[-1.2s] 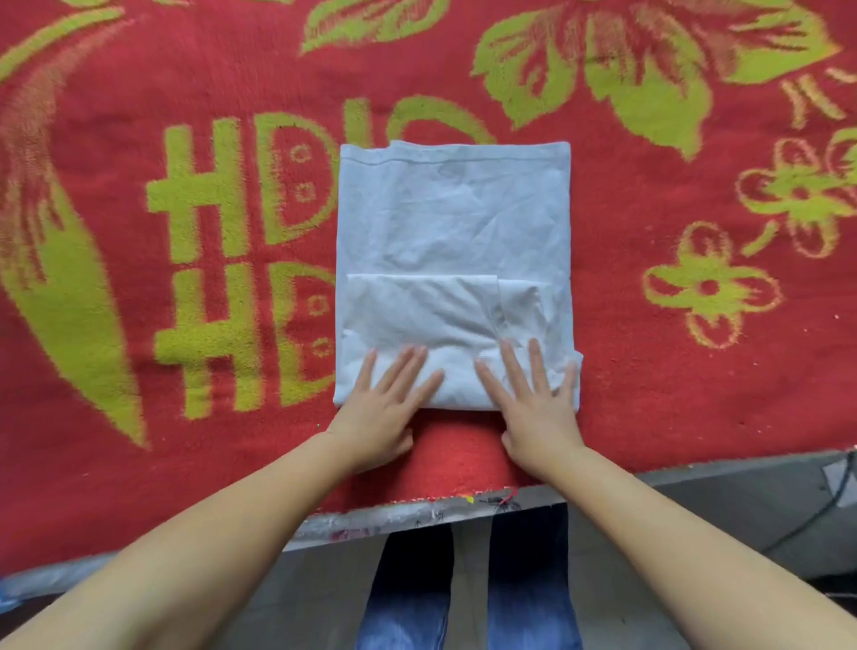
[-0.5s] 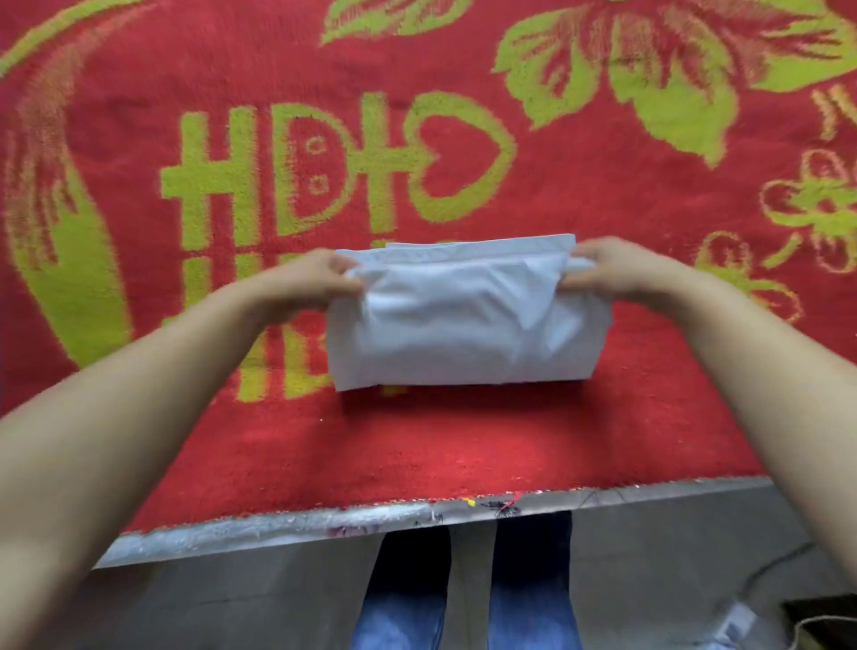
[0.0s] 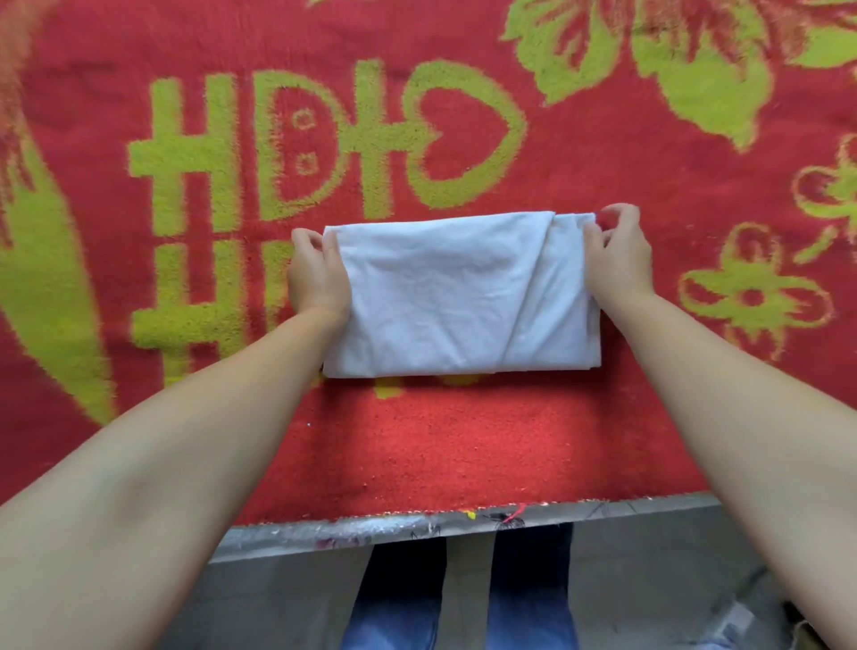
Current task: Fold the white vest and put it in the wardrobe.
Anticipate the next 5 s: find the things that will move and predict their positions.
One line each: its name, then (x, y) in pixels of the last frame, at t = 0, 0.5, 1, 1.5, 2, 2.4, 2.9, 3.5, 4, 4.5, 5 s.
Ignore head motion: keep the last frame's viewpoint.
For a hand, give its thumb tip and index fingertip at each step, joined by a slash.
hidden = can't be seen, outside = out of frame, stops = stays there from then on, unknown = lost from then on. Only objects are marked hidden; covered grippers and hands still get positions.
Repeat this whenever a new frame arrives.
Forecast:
white vest: (462, 295) (463, 295) (463, 294) (464, 297) (463, 293) (473, 266) hidden hidden hidden hidden outside
left hand: (324, 231)/(325, 246) (332, 227)/(328, 254) (325, 219)/(325, 245) (404, 375)/(397, 323) (416, 332)/(446, 282) (398, 266)/(438, 215) unknown
right hand: (596, 223)/(602, 217) (555, 213)/(579, 213) (609, 234)/(598, 238) (519, 334)/(518, 287) (502, 340)/(468, 288) (541, 262)/(491, 223) unknown

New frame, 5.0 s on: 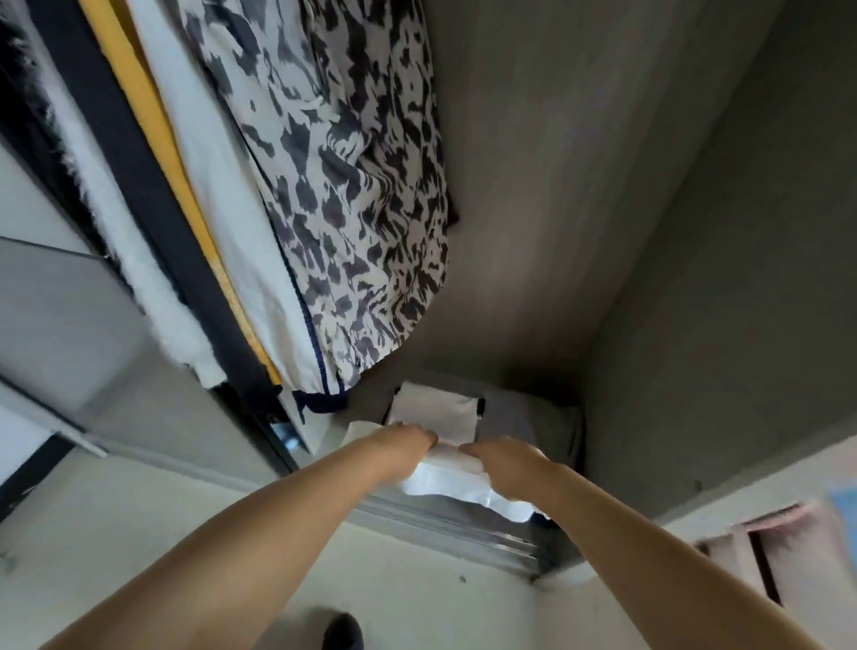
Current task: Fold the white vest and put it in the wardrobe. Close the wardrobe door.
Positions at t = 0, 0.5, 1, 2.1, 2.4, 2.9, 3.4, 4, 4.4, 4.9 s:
white vest: (446, 476) (448, 428) (443, 412) (392, 400) (392, 400) (392, 400) (392, 400) (392, 400) (392, 400) hidden
gray sliding wardrobe door: (80, 328) (80, 328) (80, 328) (80, 328) (80, 328) (80, 328) outside outside (103, 99) (256, 100)
left hand: (408, 443)/(428, 437) (420, 393)/(436, 389) (416, 430)/(438, 411) (427, 336)/(444, 324) (309, 215)/(330, 195) outside outside (171, 150)/(125, 63) (267, 114)/(303, 0) (269, 83)/outside
right hand: (485, 463)/(454, 440) (475, 407)/(462, 396) (450, 442)/(449, 416) (456, 335)/(460, 345) (337, 196)/(352, 223) outside outside outside outside (338, 131)/(436, 36)

